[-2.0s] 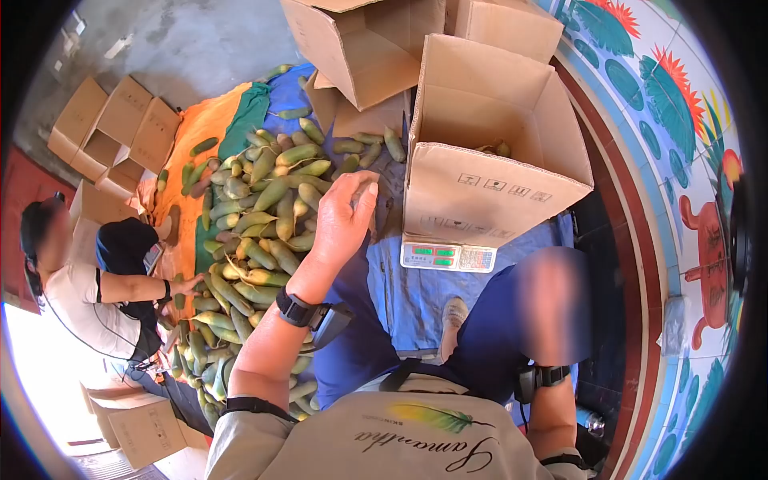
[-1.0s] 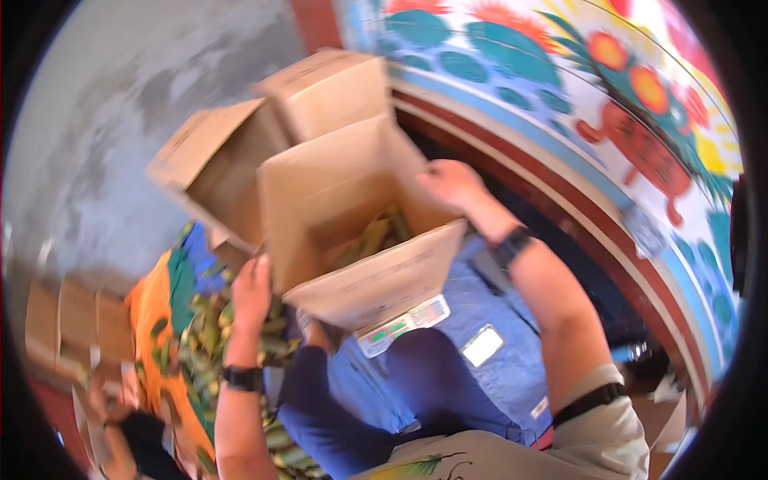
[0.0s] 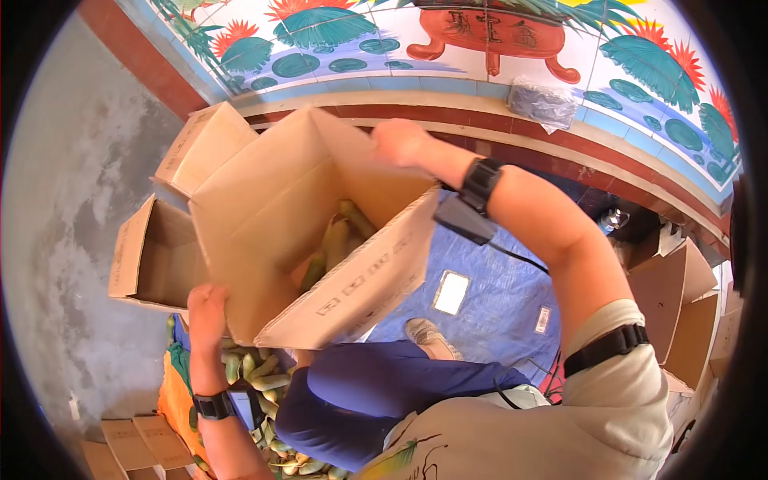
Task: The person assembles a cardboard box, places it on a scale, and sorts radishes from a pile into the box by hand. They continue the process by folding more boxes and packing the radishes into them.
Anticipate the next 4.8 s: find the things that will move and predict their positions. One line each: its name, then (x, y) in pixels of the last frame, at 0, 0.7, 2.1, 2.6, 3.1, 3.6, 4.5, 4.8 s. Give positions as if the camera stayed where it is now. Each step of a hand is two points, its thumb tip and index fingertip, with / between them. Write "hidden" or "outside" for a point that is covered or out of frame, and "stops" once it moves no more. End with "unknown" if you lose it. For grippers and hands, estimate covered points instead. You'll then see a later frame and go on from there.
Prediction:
cardboard box of radishes: (314, 234) (525, 258) (525, 273) (522, 261) (552, 268) (585, 273) (541, 309) (434, 404)
left hand: (221, 288)/(225, 300) (473, 309)/(471, 319) (262, 404)/(270, 400) (265, 388)/(278, 390) (270, 385)/(282, 386) (274, 383)/(285, 386) (278, 398)/(279, 402) (275, 403)/(275, 403)
right hand: (385, 149)/(386, 148) (592, 192)/(598, 185) (465, 272)/(468, 267) (475, 278)/(475, 271) (517, 312)/(518, 302) (539, 314)/(541, 306) (525, 301)/(528, 294) (455, 271)/(461, 263)

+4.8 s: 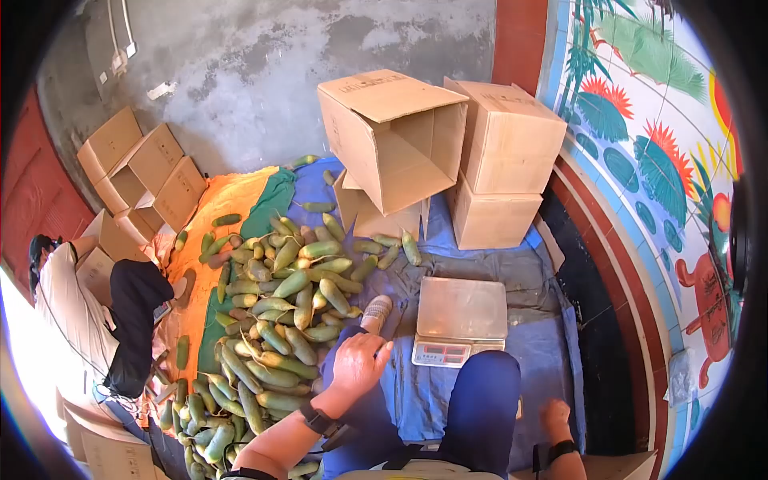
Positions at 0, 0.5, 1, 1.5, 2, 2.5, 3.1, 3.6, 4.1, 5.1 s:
open cardboard box: (391, 134) (391, 134) (391, 134) (397, 131) (398, 145) (400, 180) (399, 200) (492, 208) (518, 271) (495, 272)
left hand: (388, 346)/(383, 346) (380, 341)/(373, 341) (407, 276)/(422, 290) (386, 275)/(405, 288) (378, 269)/(374, 266) (374, 272)/(338, 245) (341, 272)/(318, 252) (379, 313)/(355, 261) (436, 333)/(426, 275) (429, 287)/(415, 261)
right hand: (542, 407)/(548, 407) (528, 323)/(532, 317) (464, 245)/(466, 239) (382, 161)/(394, 152) (372, 161)/(383, 165) (363, 246)/(364, 242) (454, 183)/(465, 176) (567, 187)/(575, 180) (601, 248)/(594, 241) (574, 252)/(570, 245)

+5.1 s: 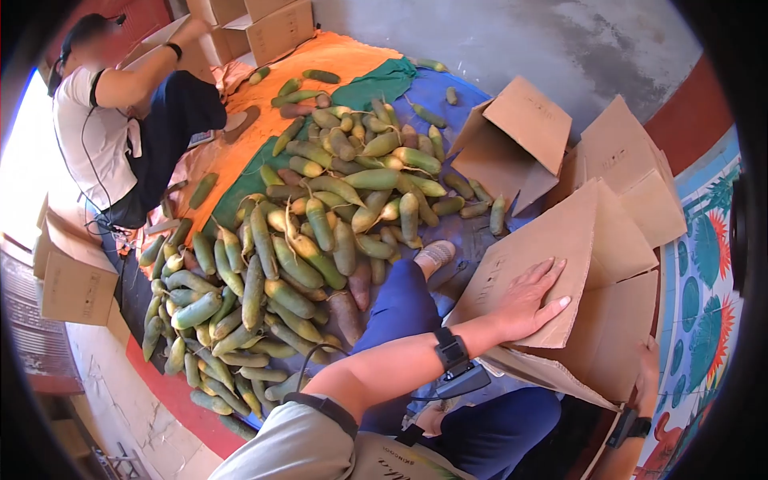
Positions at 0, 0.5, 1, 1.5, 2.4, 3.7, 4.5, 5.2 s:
plump green radish with a long root: (289, 299) (289, 299) (289, 299) (289, 299) (292, 301) (369, 333) (618, 367) (594, 330)
long green radish: (253, 292) (253, 292) (254, 283) (246, 289) (234, 305) stops
left hand: (564, 302)/(559, 262) (516, 267)/(516, 238) (261, 311)/(241, 301) (248, 306)/(248, 318) (267, 295)/(267, 281) (328, 351)/(324, 372) (536, 377)/(552, 338) (548, 364)/(565, 337)
right hand: (638, 344)/(637, 334) (641, 378)/(647, 367) (627, 402)/(640, 389) (604, 415)/(617, 401) (575, 408)/(587, 393) (545, 427)/(560, 420) (606, 416)/(641, 395) (606, 338)/(613, 316)

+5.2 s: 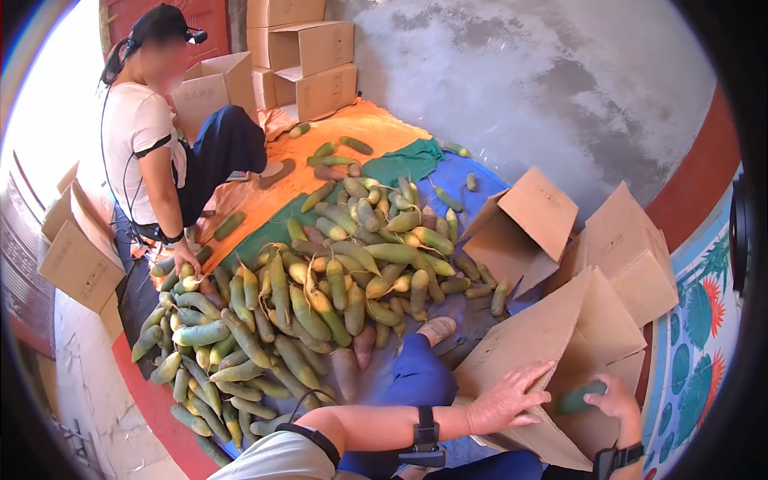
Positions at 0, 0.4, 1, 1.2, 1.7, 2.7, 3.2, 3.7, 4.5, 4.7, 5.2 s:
thick green radish: (296, 362) (296, 362) (296, 362) (296, 362) (296, 362) (296, 362) (296, 362) (294, 364) (457, 445) (552, 439) (580, 428)
left hand: (531, 420)/(547, 395) (530, 424)/(545, 399) (533, 424)/(540, 403) (530, 425)/(546, 401) (525, 417)/(553, 378) (323, 381)/(325, 374) (312, 385)/(314, 381) (310, 370)/(310, 357) (426, 402)/(444, 390) (485, 414)/(497, 394) (509, 417)/(538, 387)
right hand: (588, 401)/(596, 382) (552, 388)/(556, 371) (555, 371)/(554, 365) (573, 367)/(570, 363) (555, 440)/(564, 422) (520, 465)/(531, 453) (484, 464)/(488, 449) (486, 465)/(491, 452) outside/(503, 456) outside/(581, 461) (593, 432)/(609, 419)

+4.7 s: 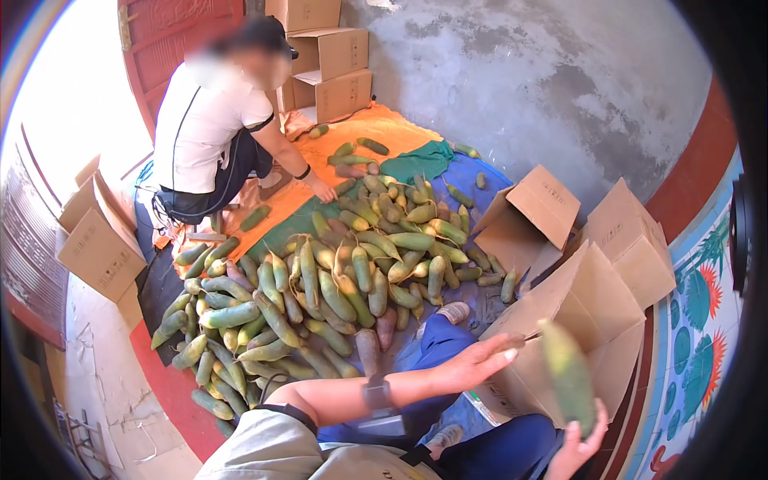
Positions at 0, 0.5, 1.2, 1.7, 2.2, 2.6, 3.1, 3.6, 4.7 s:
thick green radish: (568, 376) (589, 384) hidden hidden hidden hidden hidden hidden hidden
long green radish: (276, 320) (276, 320) (276, 320) (276, 320) (276, 320) (276, 320) (276, 320) (282, 326) (379, 325)
small green radish: (266, 352) (266, 352) (266, 352) (266, 352) (266, 352) (276, 356) (294, 359) stops
left hand: (509, 350)/(516, 341) (527, 369)/(549, 336) (527, 374)/(550, 342) (519, 371)/(539, 335) (338, 334)/(332, 310) (266, 368)/(259, 359) (293, 383)/(279, 380) (264, 313)/(266, 293) (344, 321)/(335, 316)
right hand: (575, 421)/(596, 402) (602, 391)/(616, 378) (597, 379)/(595, 375) (570, 391)/(582, 374) (530, 429)/(538, 416) (521, 428)/(527, 416) (520, 428)/(524, 417) (521, 429)/(525, 419) (525, 429)/(533, 418)

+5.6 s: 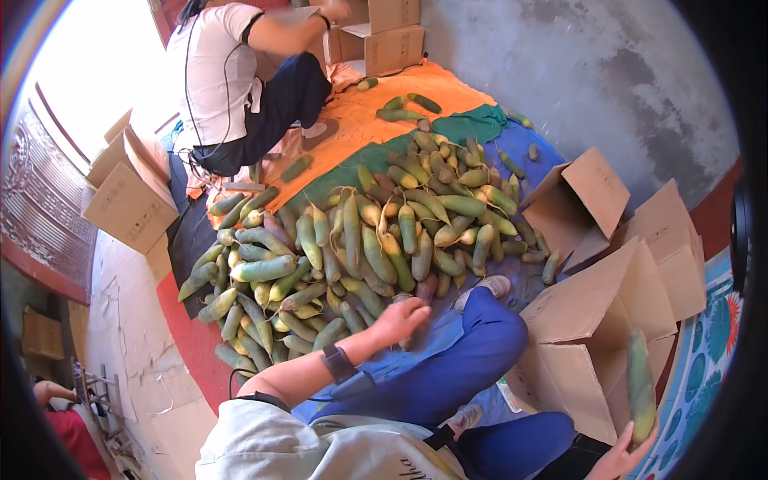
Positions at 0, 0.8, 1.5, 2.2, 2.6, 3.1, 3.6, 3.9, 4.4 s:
slender green radish: (352, 230) (352, 230) (354, 229) (351, 227) (351, 228) (351, 299) (362, 320) (351, 335) (326, 343)
left hand: (426, 310)/(427, 313) (352, 321)/(347, 323) (363, 270)/(349, 259) (361, 261)/(340, 248) (360, 260)/(348, 260) (353, 334)/(348, 335) (350, 333)/(347, 344) (340, 329)/(324, 325) (223, 296)/(196, 290)
right hand: (637, 420)/(655, 417) (634, 390)/(632, 390) (607, 399)/(621, 394) (610, 392)/(630, 385) (607, 399)/(626, 386) (594, 400)/(615, 390) (580, 407)/(601, 399) (573, 411)/(588, 400) (573, 405)/(587, 396)

